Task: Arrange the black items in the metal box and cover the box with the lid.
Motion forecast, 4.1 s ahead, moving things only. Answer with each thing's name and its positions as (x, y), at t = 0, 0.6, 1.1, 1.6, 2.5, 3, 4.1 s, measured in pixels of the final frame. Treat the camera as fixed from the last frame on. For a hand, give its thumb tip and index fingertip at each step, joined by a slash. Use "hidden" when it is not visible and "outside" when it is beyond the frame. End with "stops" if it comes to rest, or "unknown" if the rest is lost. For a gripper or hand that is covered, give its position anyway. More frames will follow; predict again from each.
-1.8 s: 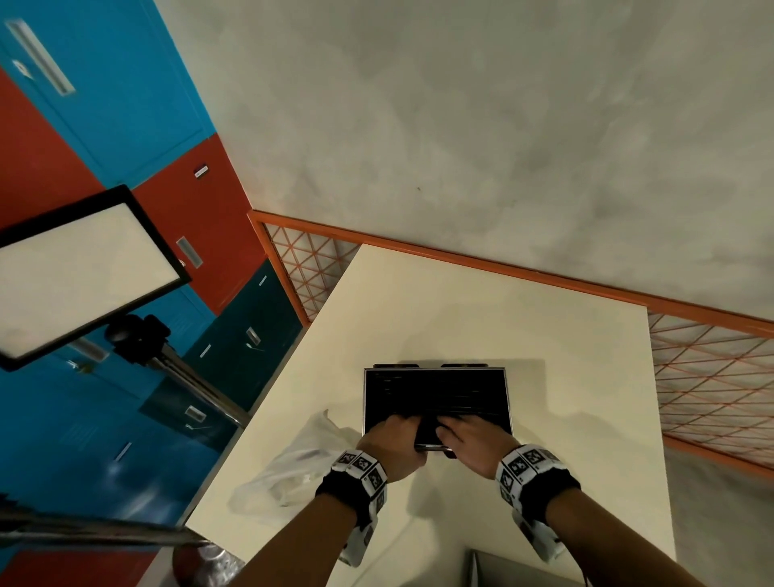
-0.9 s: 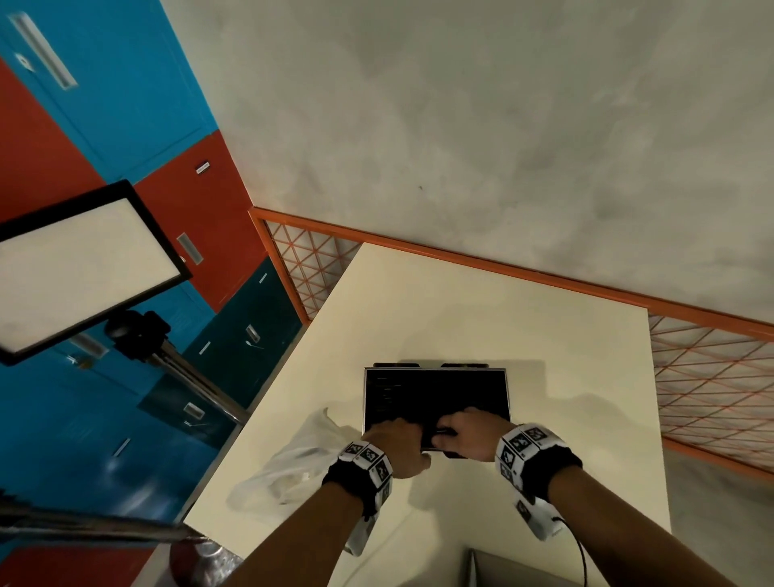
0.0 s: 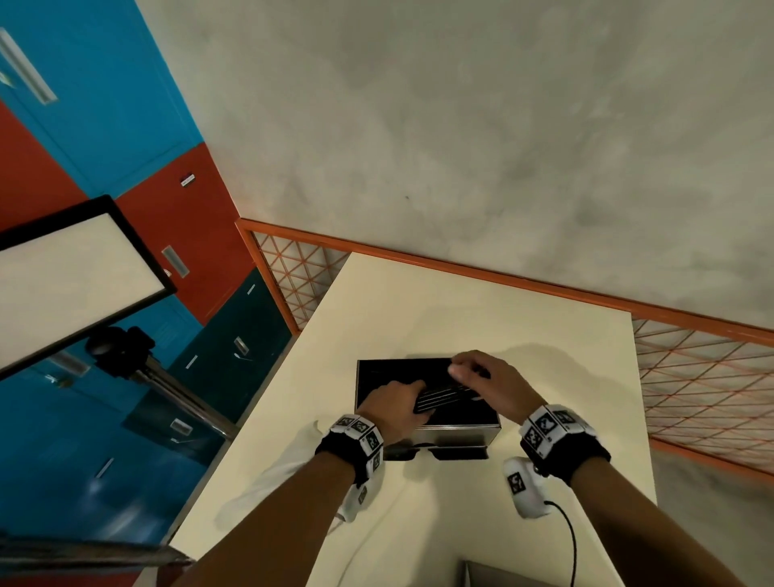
rectangular metal box: (426, 408) (426, 408) (426, 408) (425, 408) (425, 409) (426, 401) (430, 391)
left hand: (434, 409)/(426, 394) (399, 408)/(401, 385) (425, 405)/(419, 376) (420, 412)/(415, 404) (418, 411)/(415, 398) (424, 414)/(416, 419) (359, 394)/(358, 386)
right hand: (450, 369)/(450, 366) (452, 388)/(448, 387) (433, 397)/(436, 381) (427, 403)/(430, 377) (432, 418)/(434, 415) (438, 433)/(432, 407) (500, 379)/(505, 382)

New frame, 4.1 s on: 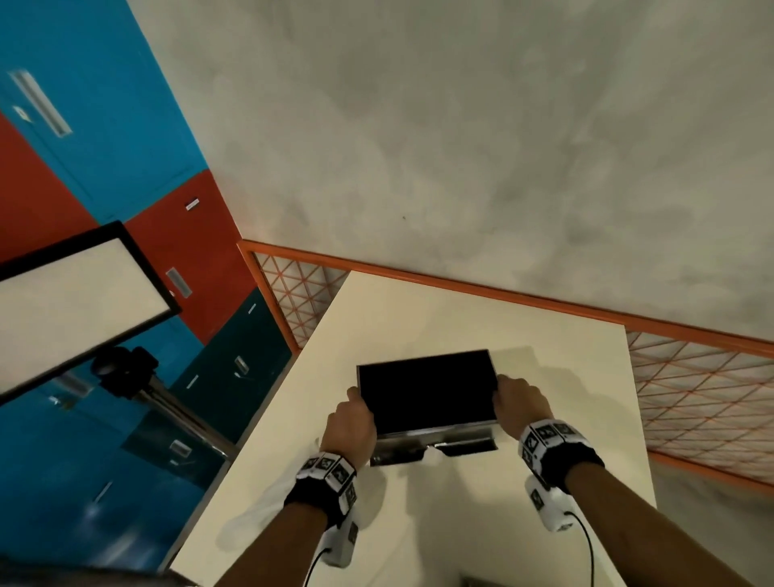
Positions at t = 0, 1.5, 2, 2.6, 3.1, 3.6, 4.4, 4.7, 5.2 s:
rectangular metal box: (429, 405) (442, 432) (435, 421) (436, 424) (438, 420) (439, 428) stops
left hand: (360, 410)/(359, 401) (436, 453)/(451, 424) (367, 410)/(357, 384) (373, 424)/(370, 414) (371, 421)/(369, 411) (377, 425)/(373, 417) stops
right hand: (497, 393)/(502, 395) (513, 441)/(514, 431) (499, 412)/(501, 403) (503, 416)/(505, 410) (442, 422)/(442, 427) (463, 401)/(479, 401) (461, 399)/(477, 394) (463, 409)/(483, 405) (462, 410)/(481, 414)

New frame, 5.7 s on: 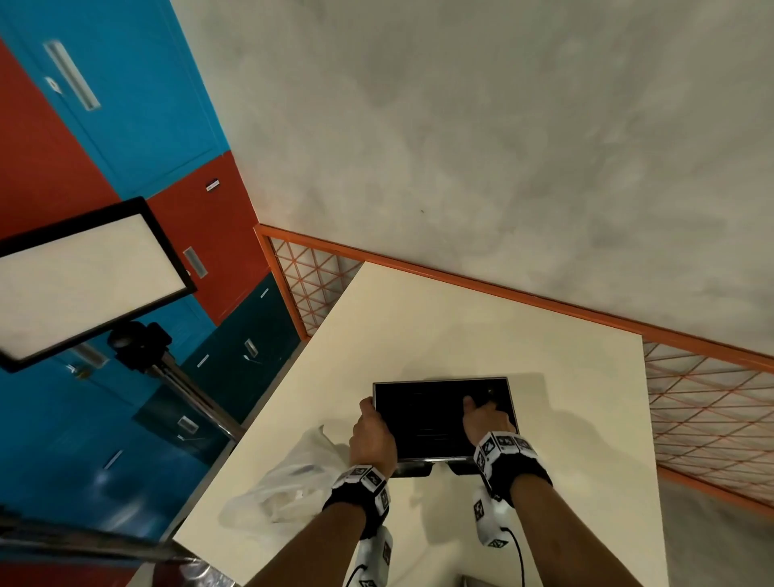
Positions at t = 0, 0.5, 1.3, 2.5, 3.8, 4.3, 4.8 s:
left hand: (382, 417)/(379, 407) (384, 415)/(381, 408) (381, 418)/(379, 407) (380, 396)/(376, 403) (379, 397)/(376, 402) (379, 398)/(375, 402) (383, 428)/(378, 413)
right hand: (468, 398)/(490, 411) (471, 389)/(494, 399) (470, 393)/(496, 392) (414, 412)/(412, 387) (407, 405)/(413, 389) (440, 399)/(441, 379) (510, 424)/(512, 413)

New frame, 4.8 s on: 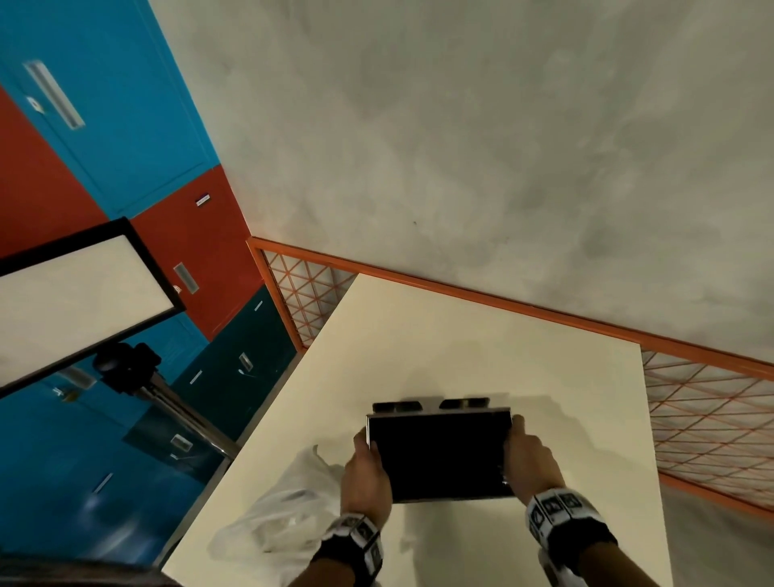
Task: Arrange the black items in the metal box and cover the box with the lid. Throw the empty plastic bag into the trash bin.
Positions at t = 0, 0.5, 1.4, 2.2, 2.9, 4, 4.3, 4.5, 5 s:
rectangular metal box: (440, 451) (433, 430) (431, 429) (433, 431) (434, 432) (443, 430) stops
left hand: (377, 451)/(372, 435) (374, 401)/(368, 406) (437, 426)/(447, 402) (371, 418)/(363, 423) (372, 414)/(365, 423) unknown
right hand: (507, 444)/(509, 432) (499, 419)/(501, 415) (499, 423)/(501, 415) stops

